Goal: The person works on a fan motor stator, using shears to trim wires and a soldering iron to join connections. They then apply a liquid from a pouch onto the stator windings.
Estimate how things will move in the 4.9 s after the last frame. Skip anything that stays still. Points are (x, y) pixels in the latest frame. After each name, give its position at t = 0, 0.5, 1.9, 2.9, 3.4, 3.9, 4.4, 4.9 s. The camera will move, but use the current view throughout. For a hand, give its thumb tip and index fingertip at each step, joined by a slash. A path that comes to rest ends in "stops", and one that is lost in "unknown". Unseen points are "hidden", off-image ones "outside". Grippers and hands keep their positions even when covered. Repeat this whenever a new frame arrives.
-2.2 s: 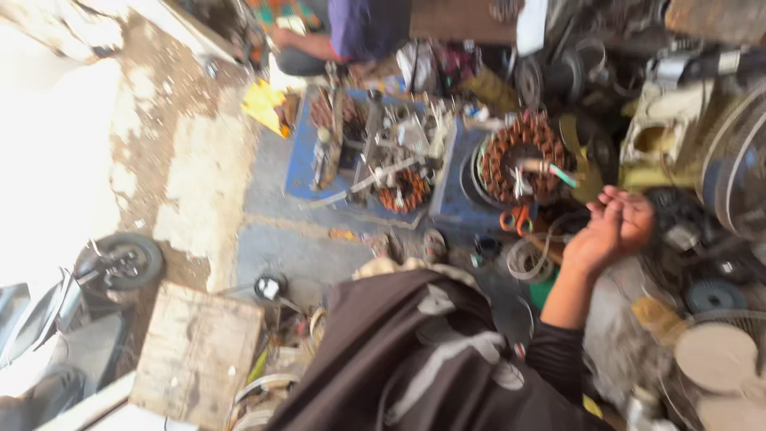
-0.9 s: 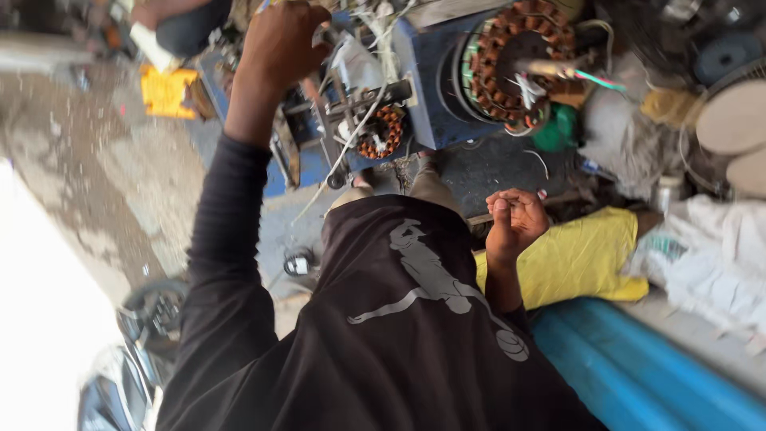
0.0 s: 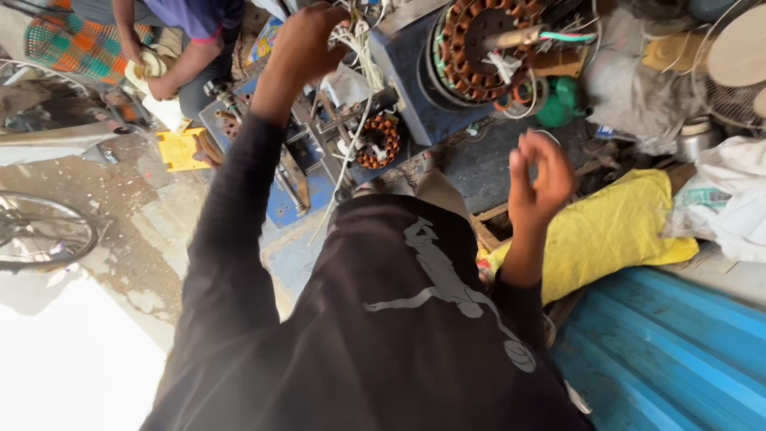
white and blue plastic pouch: (345, 85) (345, 85) (345, 85) (345, 85) (345, 85) (361, 87) (383, 89) (417, 93)
large copper-wound stator with shaft: (488, 43) (476, 43) (534, 18) outside stops
left hand: (346, 50)/(349, 23) (425, 132)/(411, 106) outside (361, 241)/(349, 229) (355, 248)/(345, 240) (362, 249)/(355, 242) (387, 189)/(365, 171) (395, 138)/(375, 115)
right hand: (518, 152)/(531, 135) (509, 25)/(510, 11) (554, 6)/outside (375, 62)/(354, 49) (374, 52)/(370, 52) unknown

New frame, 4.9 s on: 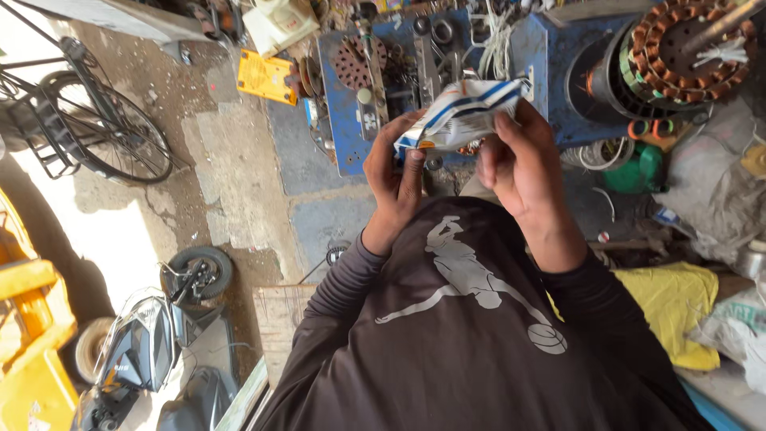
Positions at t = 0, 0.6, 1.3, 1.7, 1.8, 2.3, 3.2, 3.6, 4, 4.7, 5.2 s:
white and blue plastic pouch: (462, 114) (555, 198) (654, 210) (638, 208) (632, 209) (601, 203) (699, 173) (765, 117) (719, 120) (554, 56) (493, 31)
left hand: (423, 147)/(413, 120) (504, 200)/(499, 174) (572, 205)/(565, 182) (560, 192)/(562, 181) (557, 192)/(558, 181) (540, 191)/(543, 183) (578, 155)/(578, 152) (586, 139)/(580, 138) (533, 132)/(529, 131) (398, 88)/(397, 81) (349, 73)/(354, 67)
right hand: (505, 115)/(492, 107) (528, 181)/(536, 162) (589, 179)/(590, 186) (570, 185)/(575, 176) (565, 185)/(573, 176) (555, 183)/(556, 180) (642, 207)/(601, 141) (677, 136)/(676, 98) (650, 91)/(641, 94) (528, 88)/(518, 83) (521, 62)/(502, 58)

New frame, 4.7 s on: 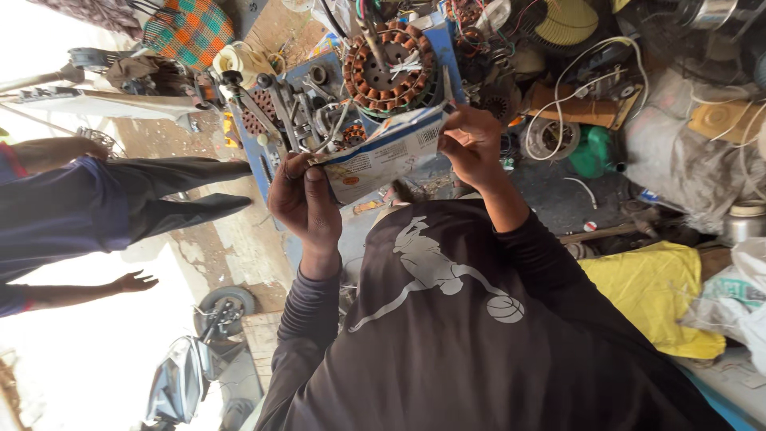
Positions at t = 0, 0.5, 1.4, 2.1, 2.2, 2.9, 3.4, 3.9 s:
white and blue plastic pouch: (383, 153) (346, 148) (367, 147) (538, 144) (564, 118) (555, 48) (585, 19) (586, 18)
large copper-wound stator with shaft: (389, 68) (389, 68) (389, 68) (389, 68) (389, 68) (374, 114) (380, 110) (384, 112)
left hand: (313, 167)/(315, 158) (269, 162)/(276, 153) (296, 162)/(301, 153) (435, 179)/(416, 142) (434, 140)/(366, 59) (461, 157)/(375, 92) (472, 158)/(389, 83) (473, 157)/(392, 83)
right hand: (438, 142)/(433, 136) (428, 119)/(413, 117) (449, 108)/(429, 106) (570, 161)/(554, 123) (590, 137)/(582, 102) (570, 46)/outside (592, 28)/outside (587, 34)/outside

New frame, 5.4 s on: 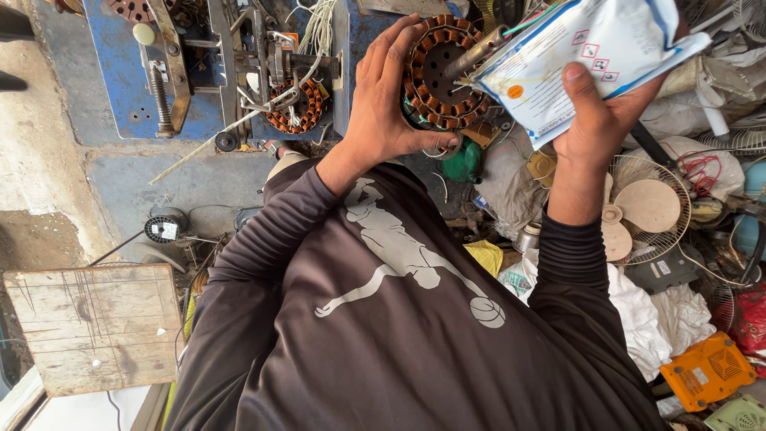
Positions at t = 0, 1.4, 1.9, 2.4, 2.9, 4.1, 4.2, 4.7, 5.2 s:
white and blue plastic pouch: (579, 62) (587, 73) (587, 76) (584, 71) (576, 73) (588, 78) (595, 76) (559, 76) (567, 74)
left hand: (459, 141)/(413, 24) (443, 145)/(414, 19) (443, 144)/(414, 18) (441, 145)/(416, 18) (441, 147)/(416, 17) (442, 142)/(419, 16) stops
right hand: (569, 81)/(658, 25) (576, 90)/(662, 43) (582, 87)/(664, 43) (572, 90)/(663, 33) (562, 89)/(658, 31) (574, 97)/(672, 41) (572, 95)/(673, 40) (540, 96)/(622, 49) (548, 97)/(635, 50)

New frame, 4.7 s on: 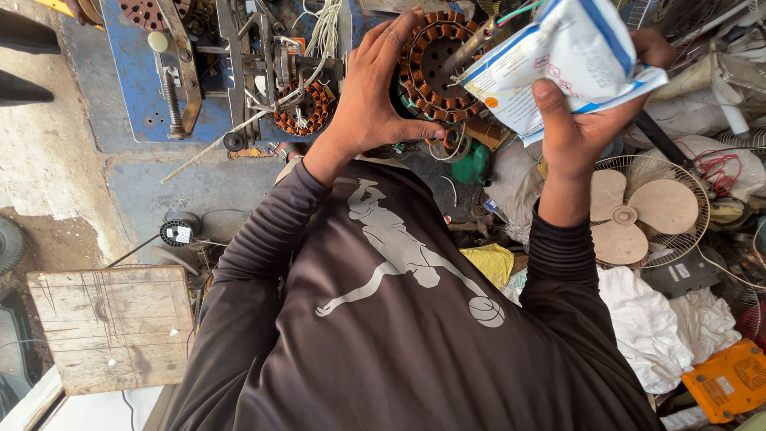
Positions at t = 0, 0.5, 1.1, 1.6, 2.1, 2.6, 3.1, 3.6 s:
white and blue plastic pouch: (557, 69) (565, 67) (582, 72) (582, 73) (573, 64) (592, 71) (567, 63) (570, 44)
left hand: (440, 139)/(413, 12) (441, 137)/(413, 13) (439, 136)/(411, 9) (439, 135)/(411, 10) (439, 133)/(409, 9) (446, 125)/(410, 6) (503, 17)/outside (490, 10)/outside
right hand: (537, 91)/(621, 40) (546, 91)/(634, 40) (565, 98)/(660, 42) (562, 99)/(651, 44) (558, 89)/(648, 28) (575, 91)/(665, 37) (564, 82)/(640, 35) (559, 65)/outside

